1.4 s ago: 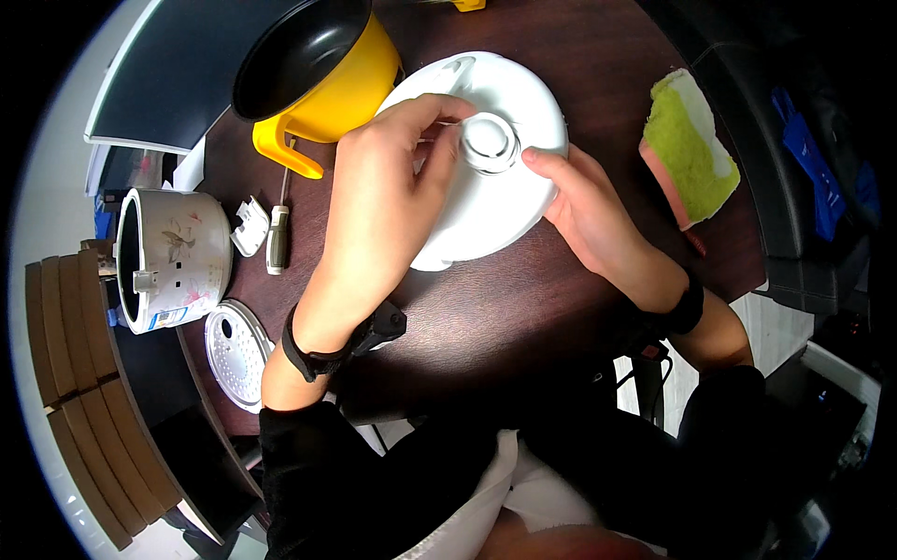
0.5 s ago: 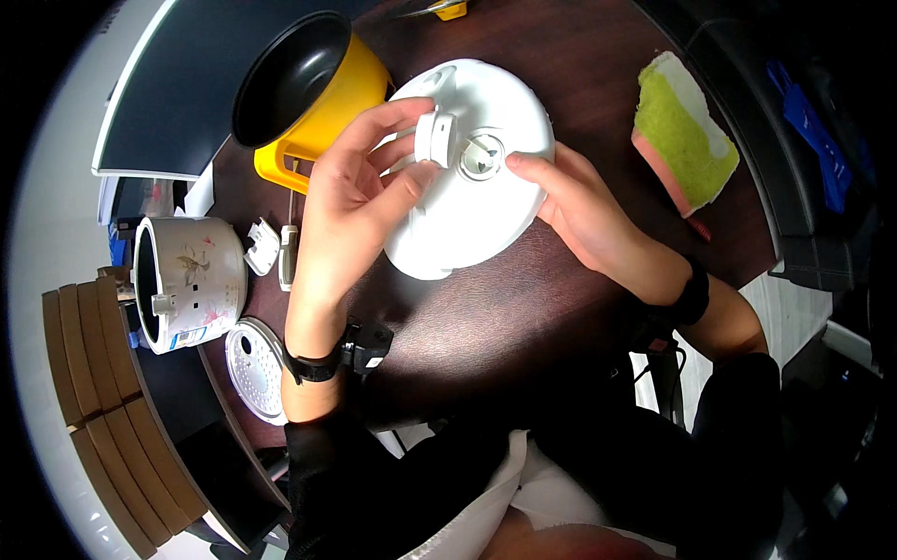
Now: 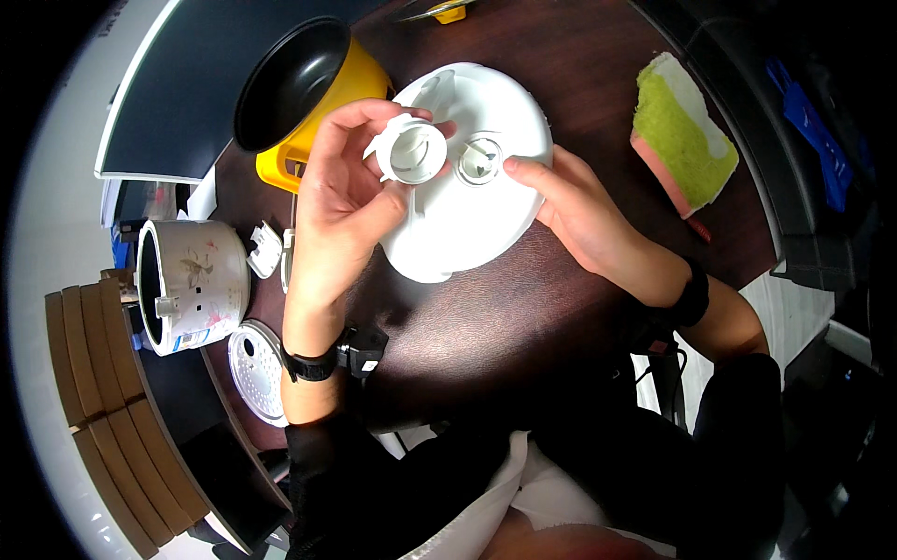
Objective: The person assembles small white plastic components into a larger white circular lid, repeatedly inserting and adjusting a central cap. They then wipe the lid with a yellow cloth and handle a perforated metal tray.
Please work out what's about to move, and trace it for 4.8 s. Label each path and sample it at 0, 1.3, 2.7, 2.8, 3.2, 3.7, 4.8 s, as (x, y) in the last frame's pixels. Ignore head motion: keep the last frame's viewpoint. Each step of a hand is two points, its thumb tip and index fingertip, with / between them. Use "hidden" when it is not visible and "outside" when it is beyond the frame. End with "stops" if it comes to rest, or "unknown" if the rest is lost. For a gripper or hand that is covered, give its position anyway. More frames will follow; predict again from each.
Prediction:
small white steam vent cap: (411, 150) (419, 154) (475, 163) (474, 164) (475, 162) (476, 163) (472, 171)
left hand: (412, 183)/(399, 107) (424, 171)/(417, 141) (498, 149)/(452, 142) (501, 158)/(455, 138) (489, 187)/(475, 133) (478, 192)/(481, 132) (463, 199)/(476, 141)
right hand: (510, 158)/(486, 147) (510, 159)/(489, 150) (511, 168)/(487, 157) (511, 167)/(486, 156) (511, 170)/(488, 160) (511, 167)/(488, 158) (506, 177)/(483, 166)

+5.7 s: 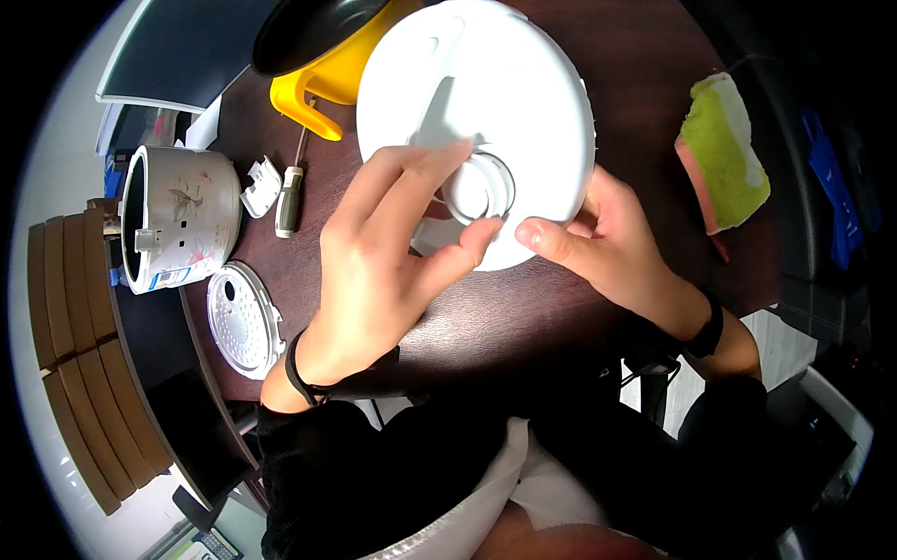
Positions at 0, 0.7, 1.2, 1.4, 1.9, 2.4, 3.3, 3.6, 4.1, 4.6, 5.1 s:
white round rice cooker lid: (475, 133) (477, 139) (480, 146) (479, 146) (480, 149) (484, 151) (450, 142) (429, 153) (427, 161) (433, 161) (436, 163)
small white steam vent cap: (476, 188) (472, 202) (470, 197) (462, 202) (462, 206) (475, 190) (447, 164) (425, 185) (428, 183) stops
left hand: (488, 226)/(465, 148) (479, 240)/(465, 173) (468, 237)/(462, 170) (463, 239)/(452, 172) (460, 244)/(452, 177) (473, 237)/(475, 156) (496, 264)/(425, 121) (440, 227)/(414, 157) (456, 220)/(412, 163) (456, 207)/(415, 167) (454, 217)/(432, 156)
right hand: (524, 233)/(514, 173) (515, 255)/(512, 180) (515, 251)/(515, 175) (512, 252)/(515, 179) (515, 255)/(515, 180) (527, 245)/(514, 174) (493, 235)/(485, 151) (486, 244)/(478, 161) (490, 240)/(478, 163) (489, 238)/(480, 166) (495, 231)/(486, 167)

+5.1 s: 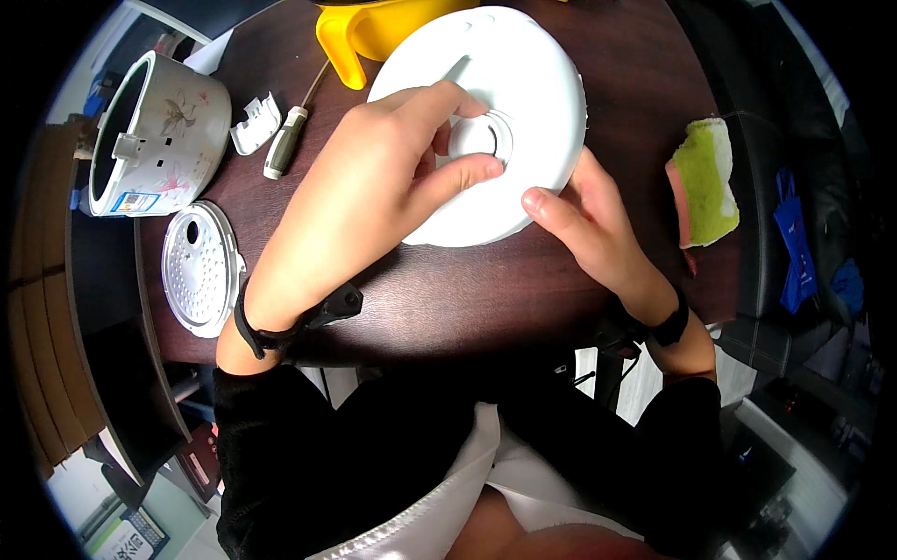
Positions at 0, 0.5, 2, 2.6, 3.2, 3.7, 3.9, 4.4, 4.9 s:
white round rice cooker lid: (478, 125) (477, 126) (417, 120) (401, 117) stops
left hand: (492, 174)/(483, 115) (505, 180)/(484, 100) (351, 85)/(388, 68) (369, 113)/(383, 40) (375, 143)/(384, 45) (364, 135)/(378, 52) (369, 137)/(378, 53) (362, 127)/(377, 54) (366, 134)/(383, 53)
right hand: (525, 196)/(517, 142) (532, 186)/(515, 136) (397, 108)/(407, 42) (388, 108)/(420, 59) (382, 119)/(426, 74) (396, 123)/(409, 53) (397, 123)/(414, 59) (399, 121)/(427, 57) (398, 118)/(418, 54)

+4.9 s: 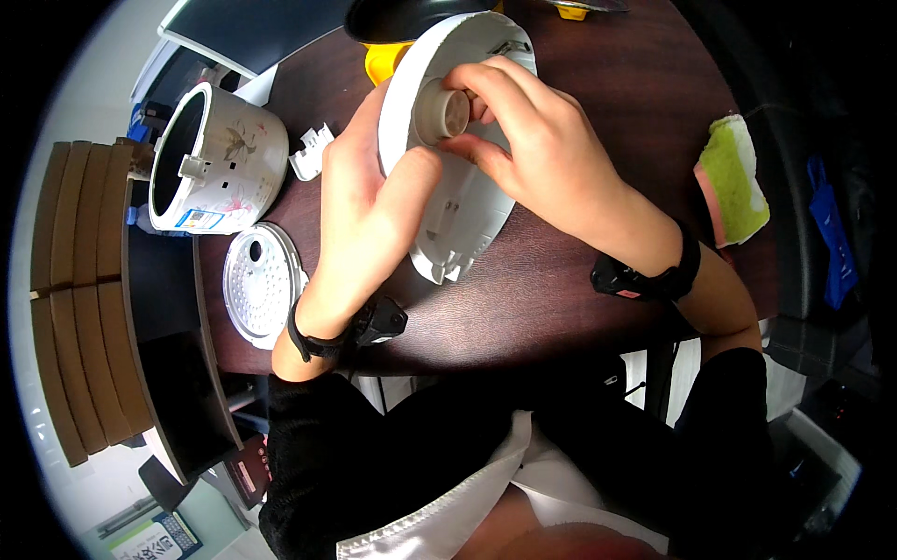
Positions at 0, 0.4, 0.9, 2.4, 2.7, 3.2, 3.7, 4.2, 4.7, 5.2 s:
white round rice cooker lid: (454, 144) (462, 155) (473, 166) (489, 150) (488, 146) (489, 138) (487, 139) (484, 138) (509, 128) (503, 220)
left hand: (424, 157)/(429, 88) (417, 138)/(438, 110) (422, 138)/(424, 109) (428, 110)/(421, 87) (424, 103)/(419, 98) (459, 148)/(430, 93) (460, 148)/(430, 97) (453, 153)/(429, 102) (457, 167)/(459, 99) (418, 242)/(457, 185)
right hand: (447, 143)/(459, 88) (458, 146)/(450, 88) (467, 136)/(454, 104) (510, 61)/(505, 55) (511, 58)/(506, 49) (521, 57)/(514, 38) (525, 60)/(511, 37) (526, 65)/(510, 41) (589, 109)/(546, 71) (548, 299)/(498, 258)

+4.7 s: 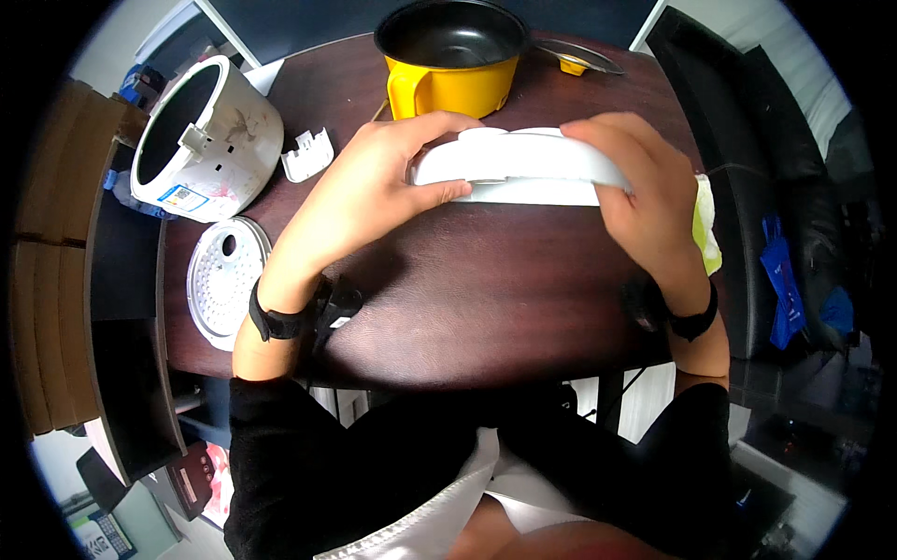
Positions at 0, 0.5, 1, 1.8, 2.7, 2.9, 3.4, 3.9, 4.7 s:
white round rice cooker lid: (521, 165) (490, 246) (484, 233) (477, 234) (471, 232) (474, 225) (485, 166) (491, 155) (537, 137)
small white steam vent cap: hidden (453, 232) (438, 244) (435, 246) (438, 243) (449, 241) (468, 224) (476, 212) hidden
left hand: (465, 192)/(480, 131) (404, 258)/(453, 209) (432, 262)/(438, 217) (438, 261)/(420, 232) (413, 256)/(382, 222) (426, 248)/(388, 209) (459, 241)/(460, 197) (468, 229)/(471, 187) (459, 222)/(469, 174)
right hand: (590, 161)/(568, 125) (521, 323)/(484, 281) (491, 302)/(471, 276) (497, 336)/(465, 289) (476, 239)/(497, 214) (483, 240)/(508, 215) (504, 241)/(535, 195) (512, 228)/(541, 186) (583, 132)/(574, 123)

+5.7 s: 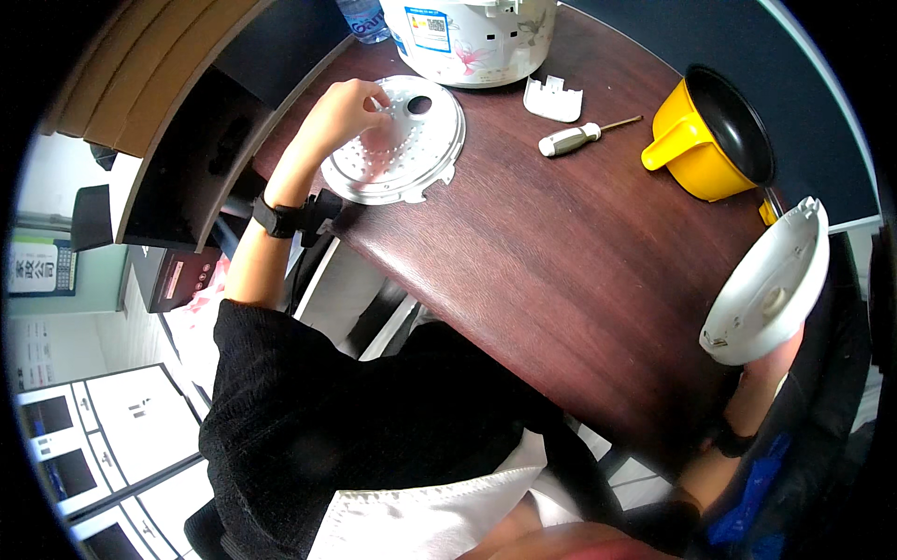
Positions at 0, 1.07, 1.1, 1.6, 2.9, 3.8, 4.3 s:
white round rice cooker lid: (768, 284) (736, 272) (737, 272) (751, 267) (780, 318) (757, 313) (756, 305)
small white steam vent cap: hidden (715, 301) (717, 299) (740, 280) hidden (747, 376) (746, 368)
left hand: (383, 118)/(383, 107) (540, 139)/(539, 134) (537, 139)/(536, 134) (638, 173)/(625, 156) (716, 312)/(743, 332) (800, 221)/(787, 259) (796, 246)/(779, 261)
right hand: (785, 299)/(779, 278) (752, 281)/(747, 295) (754, 281)/(748, 296) (788, 289)/(768, 294) (762, 341)/(759, 316) (796, 297)/(759, 327) (793, 301)/(756, 314)

